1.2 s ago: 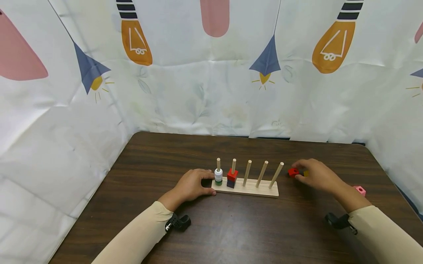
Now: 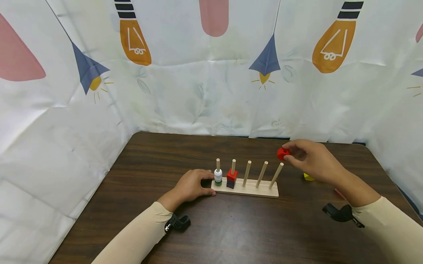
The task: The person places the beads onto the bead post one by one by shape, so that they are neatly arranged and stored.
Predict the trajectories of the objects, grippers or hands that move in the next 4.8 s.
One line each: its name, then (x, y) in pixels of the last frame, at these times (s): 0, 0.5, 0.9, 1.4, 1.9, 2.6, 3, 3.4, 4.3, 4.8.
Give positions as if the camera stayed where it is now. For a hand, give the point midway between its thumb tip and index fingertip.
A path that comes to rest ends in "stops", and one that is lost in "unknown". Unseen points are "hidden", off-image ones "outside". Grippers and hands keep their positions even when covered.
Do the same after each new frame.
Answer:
red wooden bead: (283, 154) (274, 153) (265, 154) (255, 156) (250, 159) (249, 164) (247, 166) (246, 175) (245, 182) (244, 183)
right hand: (280, 156) (270, 156) (262, 157) (252, 159) (246, 162) (243, 164) (246, 160) (249, 165) (244, 174) (247, 177)

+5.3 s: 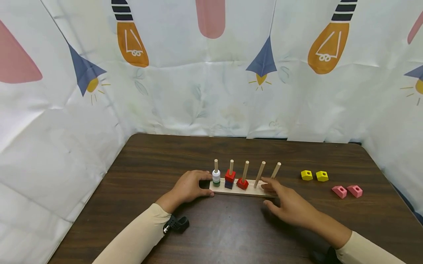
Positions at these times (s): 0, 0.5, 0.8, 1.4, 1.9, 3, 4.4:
yellow wooden bead: (307, 175) (307, 175) (307, 175) (303, 177) (298, 178) (288, 158) (259, 158)
right hand: (257, 193) (282, 188) (300, 176) (299, 176) (295, 179) (285, 159) (256, 160)

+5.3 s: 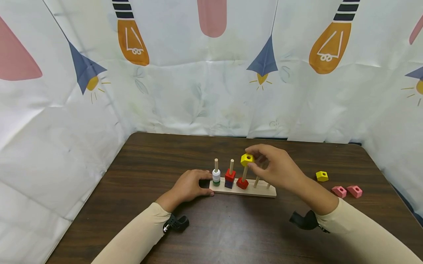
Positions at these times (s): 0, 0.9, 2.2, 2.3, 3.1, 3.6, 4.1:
yellow wooden bead: (247, 160) (245, 169) (244, 179) stops
right hand: (242, 162) (246, 161) (246, 175) (247, 178) (272, 194) (306, 177) (316, 176)

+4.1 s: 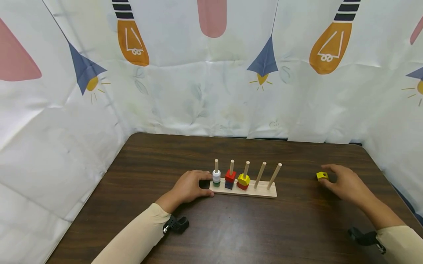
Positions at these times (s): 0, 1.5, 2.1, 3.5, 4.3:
yellow wooden bead: (322, 176) (294, 168) (292, 159) (269, 157) (254, 158)
right hand: (317, 176) (292, 169) (290, 162) (266, 160) (252, 160)

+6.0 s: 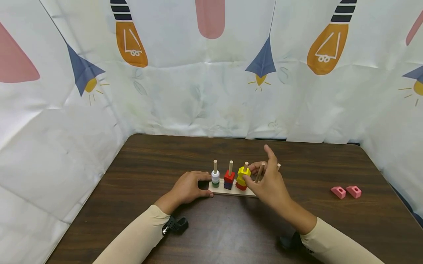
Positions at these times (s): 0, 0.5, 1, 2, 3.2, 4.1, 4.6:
pink wooden bead: (338, 192) (338, 192) (338, 192) (338, 192) (338, 191) (317, 188) (300, 176)
right hand: (249, 163) (246, 170) (250, 185) (315, 187) (334, 191) (312, 190) (298, 179)

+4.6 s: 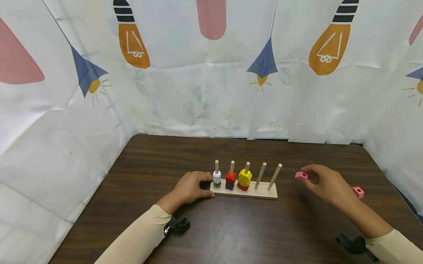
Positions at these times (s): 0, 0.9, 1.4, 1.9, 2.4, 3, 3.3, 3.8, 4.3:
pink wooden bead: (301, 176) (292, 161) (282, 159) (271, 161) (265, 162) (262, 168) (260, 174) (257, 182) (256, 186)
right hand: (300, 179) (290, 164) (278, 163) (267, 164) (263, 165) (260, 169) (259, 172) (256, 187) (254, 190)

